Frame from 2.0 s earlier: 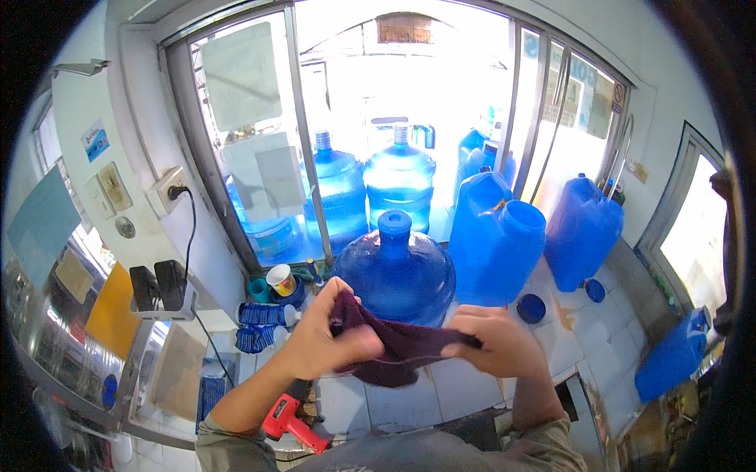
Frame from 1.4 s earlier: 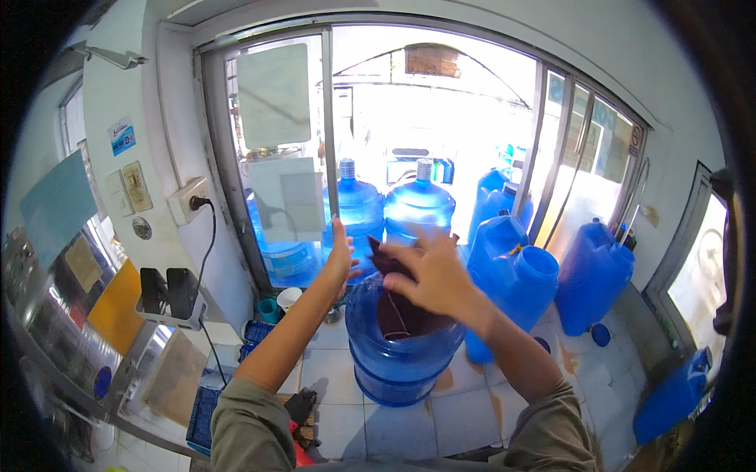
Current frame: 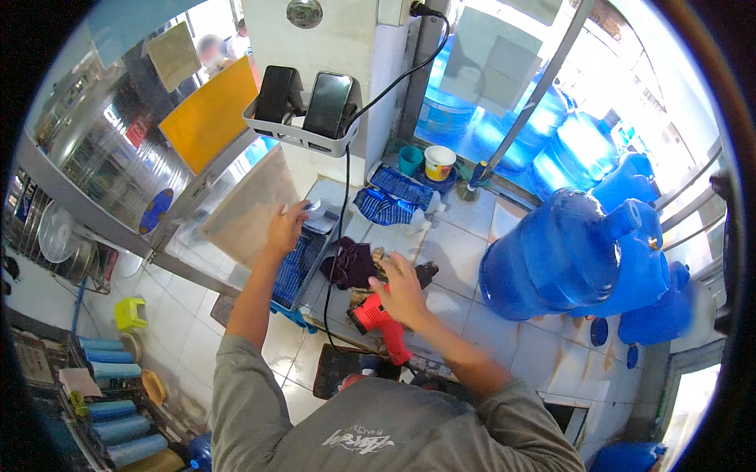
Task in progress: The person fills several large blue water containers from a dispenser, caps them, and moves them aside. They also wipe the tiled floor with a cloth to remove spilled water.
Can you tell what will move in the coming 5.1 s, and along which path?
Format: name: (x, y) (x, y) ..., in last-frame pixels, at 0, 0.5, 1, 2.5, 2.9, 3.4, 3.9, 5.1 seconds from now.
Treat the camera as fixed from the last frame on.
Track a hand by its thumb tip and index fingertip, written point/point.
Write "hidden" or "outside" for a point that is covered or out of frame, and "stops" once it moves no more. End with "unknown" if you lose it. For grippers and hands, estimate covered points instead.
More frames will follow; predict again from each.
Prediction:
red heat gun: (378, 309) (388, 301) (520, 345) (644, 375) (705, 314) (719, 205) (711, 184) (619, 324)
round translucent blue water jug: (555, 257) (555, 257) (555, 257) (555, 257) (555, 257) (555, 257) (555, 257) (478, 274)
white printed shrink seal: (317, 215) (298, 194) (381, 217) (574, 160) (577, 184) (581, 202) (585, 211) (507, 232)
left hand: (303, 216)/(308, 204) (291, 208)/(289, 197) (369, 217)/(371, 190) (616, 204)/(607, 185) (610, 227)/(597, 200) (611, 237)/(592, 209) (610, 245)/(589, 185) (438, 343)/(414, 305)
right hand: (369, 279)/(382, 267) (391, 336)/(406, 306) (514, 391)/(519, 363) (615, 393)/(620, 377) (691, 343)/(683, 324) (727, 229)/(714, 224) (716, 203)/(708, 207) (609, 371)/(594, 346)

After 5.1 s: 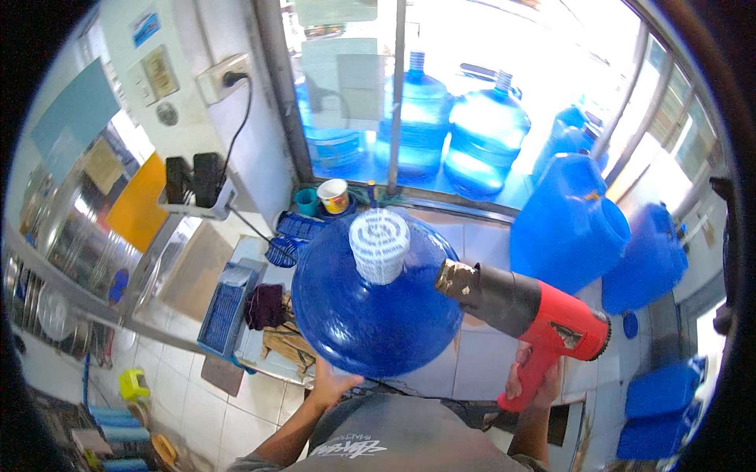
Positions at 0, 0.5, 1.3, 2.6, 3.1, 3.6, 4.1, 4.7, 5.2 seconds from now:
red heat gun: (537, 313) (546, 301) (409, 204) (286, 340) (295, 330) stops
round translucent blue water jug: (376, 293) (402, 255) (401, 229) (401, 229) (454, 200) (444, 173) (422, 180) (437, 177) (437, 177)
white printed shrink seal: (379, 244) (409, 202) hidden (491, 130) (459, 132) (438, 100) (415, 97) (451, 102) (451, 102)
left hand: (355, 367)/(329, 334) (409, 335)/(357, 301) (369, 337)/(367, 308) (203, 401)/(186, 400) (439, 182)/(406, 133) (447, 112)/(439, 101) (393, 140)/(364, 125) (603, 260)/(578, 190) (587, 256)/(556, 179)
right hand: (555, 370)/(531, 342) (541, 367)/(525, 341) (479, 231)/(444, 172) (297, 378)/(289, 350) (411, 275)/(475, 266) (375, 238)/(437, 233) (527, 344)/(527, 338) (567, 244)/(569, 246) (586, 280)/(590, 265)

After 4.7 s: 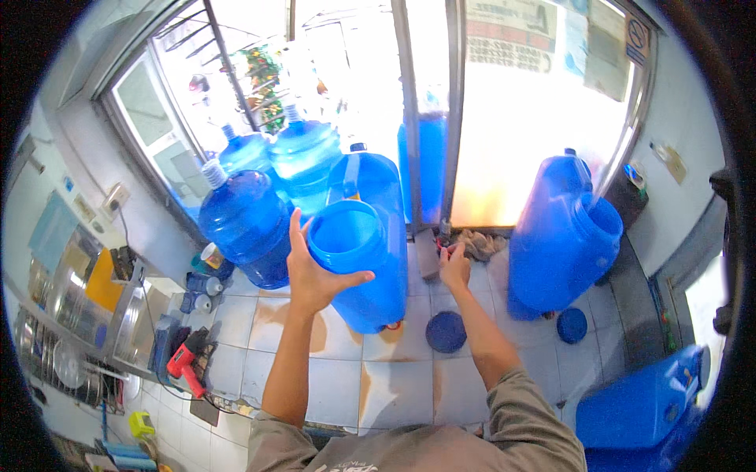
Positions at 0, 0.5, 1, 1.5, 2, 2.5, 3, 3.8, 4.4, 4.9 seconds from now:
red heat gun: (184, 358) (184, 358) (184, 358) (184, 358) (184, 358) (184, 358) (184, 358) (184, 357) (303, 453) outside
blue jerrycan with dark lid and red tap: (641, 401) (641, 401) (641, 401) (644, 401) (608, 383) (501, 376) (438, 375) stops
small blue shrink seal: hidden hidden hidden hidden hidden hidden hidden (172, 299) (266, 380) (370, 403)
left hand: (372, 274)/(294, 208) (352, 274)/(279, 206) (380, 362)/(346, 341) (434, 382)/(432, 376) (463, 392)/(462, 384) (438, 403)/(438, 387) (280, 370)/(281, 363) (185, 303)/(183, 295) (276, 370)/(277, 375) (384, 392)/(375, 393)
right hand: (441, 247)/(450, 248) (449, 289)/(457, 268) (656, 364)/(663, 357) (685, 373)/(696, 377) (650, 378)/(662, 367) (558, 353)/(576, 348) outside/(377, 415) (205, 391)/(210, 368) (296, 470)/(317, 456) outside

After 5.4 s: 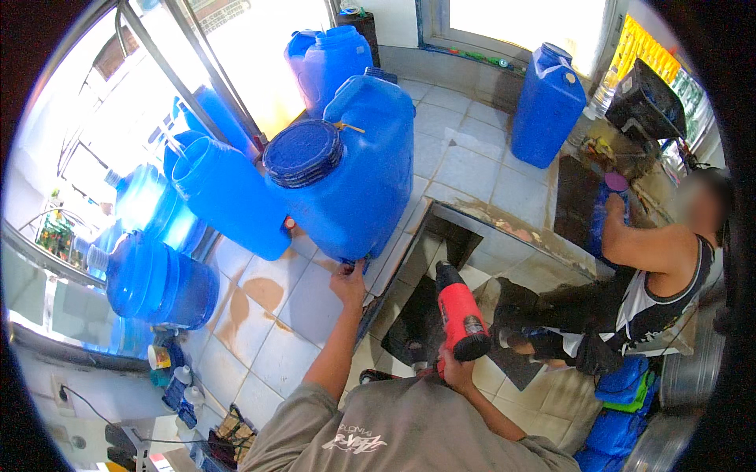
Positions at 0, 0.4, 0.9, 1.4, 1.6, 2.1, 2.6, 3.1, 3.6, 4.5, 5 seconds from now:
red heat gun: (461, 314) (460, 314) (461, 319) (468, 318) (466, 318) (411, 301) (364, 327) (269, 438) (230, 436) stops
blue jerrycan with dark lid and red tap: (345, 171) (345, 171) (345, 171) (345, 171) (345, 171) (345, 171) (345, 171) (345, 171) (345, 171) (433, 85) (437, 25)
small blue shrink seal: (348, 267) (348, 267) (354, 265) (357, 265) (362, 262) (363, 261) (357, 264) (357, 264) (357, 264) (453, 148) (458, 111)
left hand: (360, 259)/(352, 270) (359, 257)/(337, 263) (361, 261)/(341, 258) (348, 263)/(345, 262) (362, 263)/(352, 259) (349, 264)/(351, 267) (276, 313)/(280, 305) (244, 469)/outside (224, 471)/outside (282, 314)/(269, 314) (339, 227)/(327, 227)
right hand: (440, 348)/(443, 345) (437, 351)/(440, 347) (440, 358)/(441, 352) (445, 355)/(445, 356) (443, 355)/(443, 352) (413, 333)/(407, 328) (388, 351)/(382, 316) (303, 428)/(272, 429) (258, 386)/(244, 368) (456, 77)/(443, 40) (448, 67)/(453, 43)

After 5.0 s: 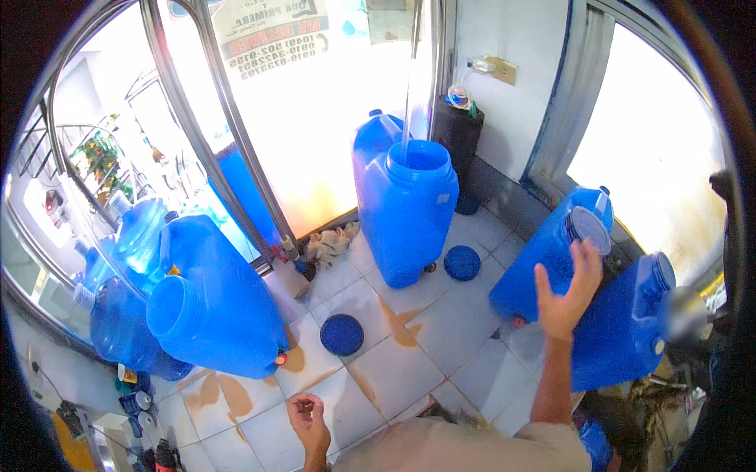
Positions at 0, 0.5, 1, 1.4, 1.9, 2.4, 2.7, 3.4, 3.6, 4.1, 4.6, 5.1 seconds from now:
round blue screw lid: (462, 263) (462, 263) (457, 283) (388, 340) (337, 379) (347, 385) stops
left hand: (319, 401)/(307, 397) (352, 392)/(345, 390) (360, 362)/(337, 340) (336, 352)/(358, 339) (302, 377)/(337, 352) (316, 384)/(345, 363) (319, 382)/(344, 362) (317, 389)/(332, 365) (316, 389)/(330, 365) (317, 388)/(330, 367) (313, 389)/(324, 368) (315, 388)/(331, 366)
right hand: (538, 271)/(564, 243) (445, 271)/(462, 257) (442, 289)/(461, 260) (413, 359)/(421, 321) (478, 147)/(448, 143) (460, 138)/(421, 148) (456, 139)/(421, 150) stops

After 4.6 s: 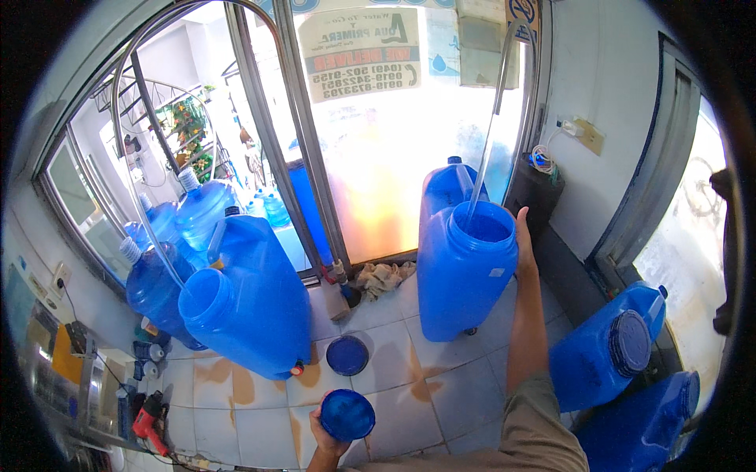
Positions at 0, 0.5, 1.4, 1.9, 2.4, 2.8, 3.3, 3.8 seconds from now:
right hand: (526, 206)/(488, 204) (525, 206)/(488, 206) (506, 210)/(506, 209) (485, 252)/(492, 255) (492, 253)/(497, 257) stops

